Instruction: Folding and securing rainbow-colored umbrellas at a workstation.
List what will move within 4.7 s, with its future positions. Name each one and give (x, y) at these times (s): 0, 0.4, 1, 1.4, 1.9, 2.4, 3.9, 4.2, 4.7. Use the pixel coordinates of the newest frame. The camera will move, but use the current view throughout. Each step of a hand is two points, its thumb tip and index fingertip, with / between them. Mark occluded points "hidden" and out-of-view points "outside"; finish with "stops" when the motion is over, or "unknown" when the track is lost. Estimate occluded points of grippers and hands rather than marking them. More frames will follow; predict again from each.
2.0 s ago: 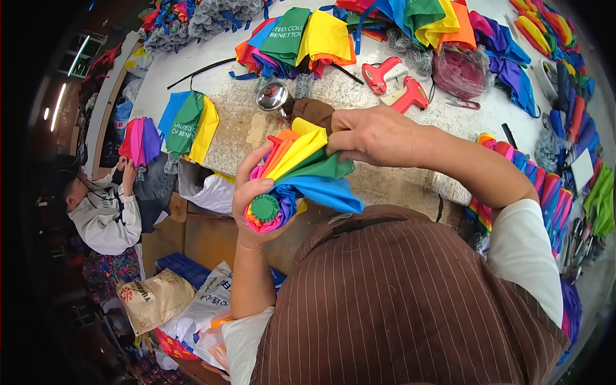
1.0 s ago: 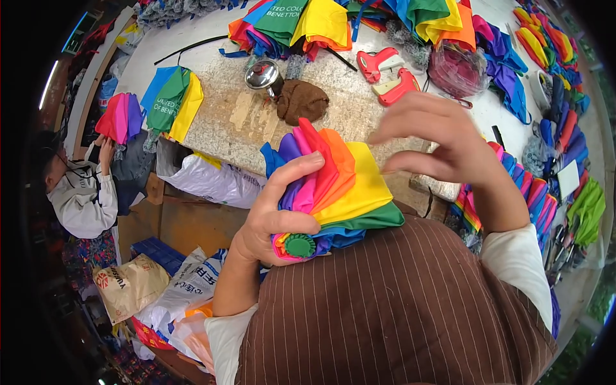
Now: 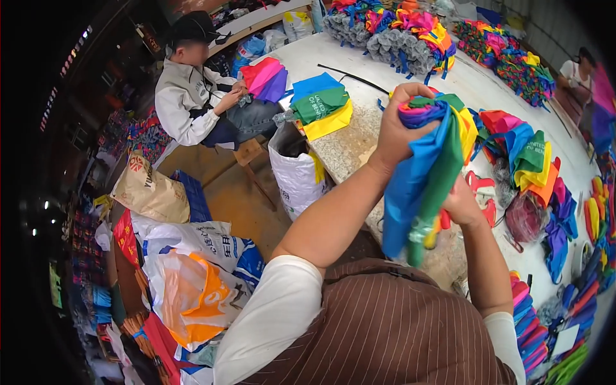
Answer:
rainbow folding umbrella: (428, 168) (435, 187) (452, 232) (433, 228) (442, 231) (439, 190) (433, 211) (424, 207) (448, 238)
left hand: (445, 128)/(435, 95) (444, 160)/(437, 122) (465, 202)/(472, 162) (431, 234)/(433, 218) (437, 227)/(438, 205) (444, 146)/(441, 120) (425, 166)/(428, 167) (422, 166)/(422, 162) (463, 184)/(466, 177)
right hand: (431, 193)/(428, 165) (433, 216)/(423, 195) (457, 266)/(422, 237) (450, 219)/(455, 197) (478, 193)/(472, 149) (425, 219)/(433, 191) (464, 211)/(466, 197) (431, 248)/(437, 236) (442, 264)/(432, 243)

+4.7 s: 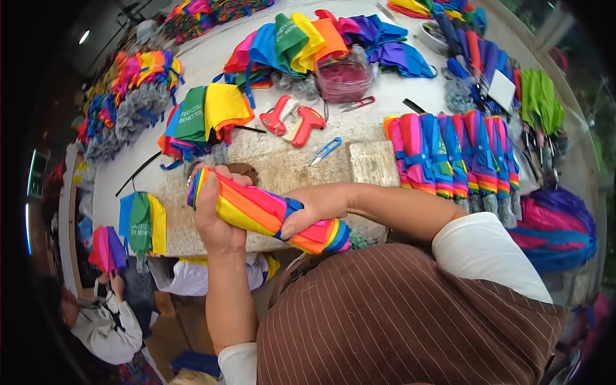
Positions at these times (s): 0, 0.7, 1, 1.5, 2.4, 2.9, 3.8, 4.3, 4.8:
rainbow folding umbrella: (269, 212) (472, 152) (464, 139) stops
rainbow folding umbrella: (400, 58) (400, 58) (400, 58) (399, 59) (216, 165) (185, 210) (229, 171) (256, 185) (269, 162)
left hand: (211, 179)/(214, 164) (261, 149)/(270, 149) (256, 159)/(262, 160) (260, 170)/(266, 171) (207, 183)/(217, 167) (174, 217)/(182, 200) (213, 211)/(226, 198) (196, 227)/(183, 214) (220, 236)/(202, 225)
right hand: (288, 238)/(272, 226) (460, 156)/(481, 133) (390, 117)/(396, 94) (365, 62)/(365, 69) (287, 205)/(279, 233) (260, 238)/(235, 217) (289, 218)/(286, 223) (313, 205)/(306, 201) (309, 160)/(298, 154)

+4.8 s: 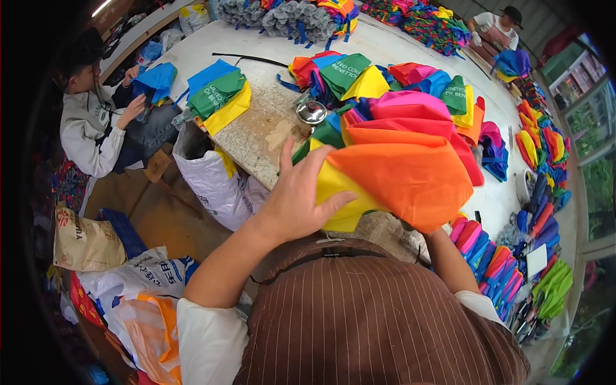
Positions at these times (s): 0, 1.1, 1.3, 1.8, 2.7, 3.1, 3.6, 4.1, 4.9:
rainbow folding umbrella: (399, 168) (383, 177) (374, 184) (379, 194) (438, 169) (437, 165) (417, 167) (382, 153) (333, 131)
left hand: (339, 180)/(328, 157) (324, 162)/(319, 156) (377, 251)/(399, 207) (349, 98)/(387, 79) (395, 143)/(395, 110) (378, 111)/(369, 100) (323, 106)/(330, 116) (312, 133)/(334, 128) (277, 97)/(312, 79)
right hand: (409, 191)/(403, 180) (401, 198)/(407, 181) (391, 199)/(397, 188) (408, 191)/(408, 182) (436, 176)/(449, 177) (437, 200)/(422, 220) (430, 199)/(406, 212) (361, 213)/(350, 207) (369, 208)/(356, 203)

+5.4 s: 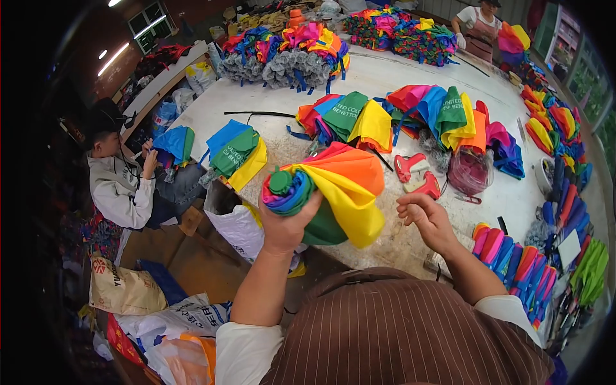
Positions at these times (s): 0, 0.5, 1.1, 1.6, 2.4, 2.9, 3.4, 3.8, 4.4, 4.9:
rainbow folding umbrella: (327, 193) (342, 228) (369, 249) (373, 258) (364, 232) (373, 199) (392, 215) (378, 202) (356, 205) (360, 203)
left hand: (321, 195)/(301, 166) (339, 243)/(317, 218) (356, 286)/(358, 271) (360, 294)/(372, 276) (350, 239)/(338, 211) (366, 149)/(361, 98) (377, 167)/(366, 122) (358, 145)/(357, 118) (350, 176)/(346, 149) (360, 188)/(350, 165)
right hand: (403, 212)/(397, 205) (413, 225)/(414, 213) (408, 252)/(406, 236) (395, 253)/(393, 240) (410, 217)/(411, 208) (357, 199)/(325, 179) (410, 234)/(357, 215) (394, 250)/(365, 219) (375, 240)/(360, 205) (384, 200)/(385, 185)

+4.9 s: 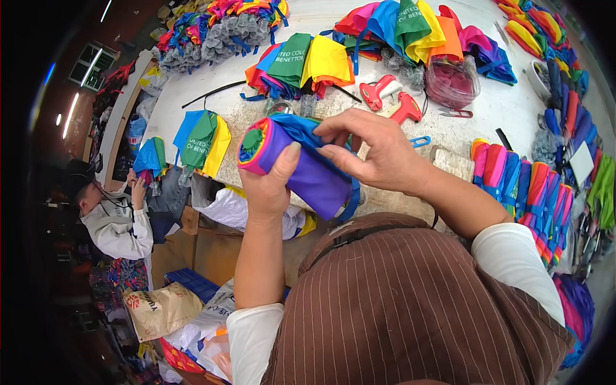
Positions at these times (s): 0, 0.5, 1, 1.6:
rainbow folding umbrella: (300, 166) (315, 188) (319, 195) (289, 195)
left hand: (293, 149)/(278, 125) (324, 185)/(292, 150) (316, 194)/(287, 170) (247, 174)/(218, 121)
right hand: (329, 151)/(324, 134) (325, 172)/(323, 154) (299, 164)/(310, 154) (344, 219)/(303, 197)

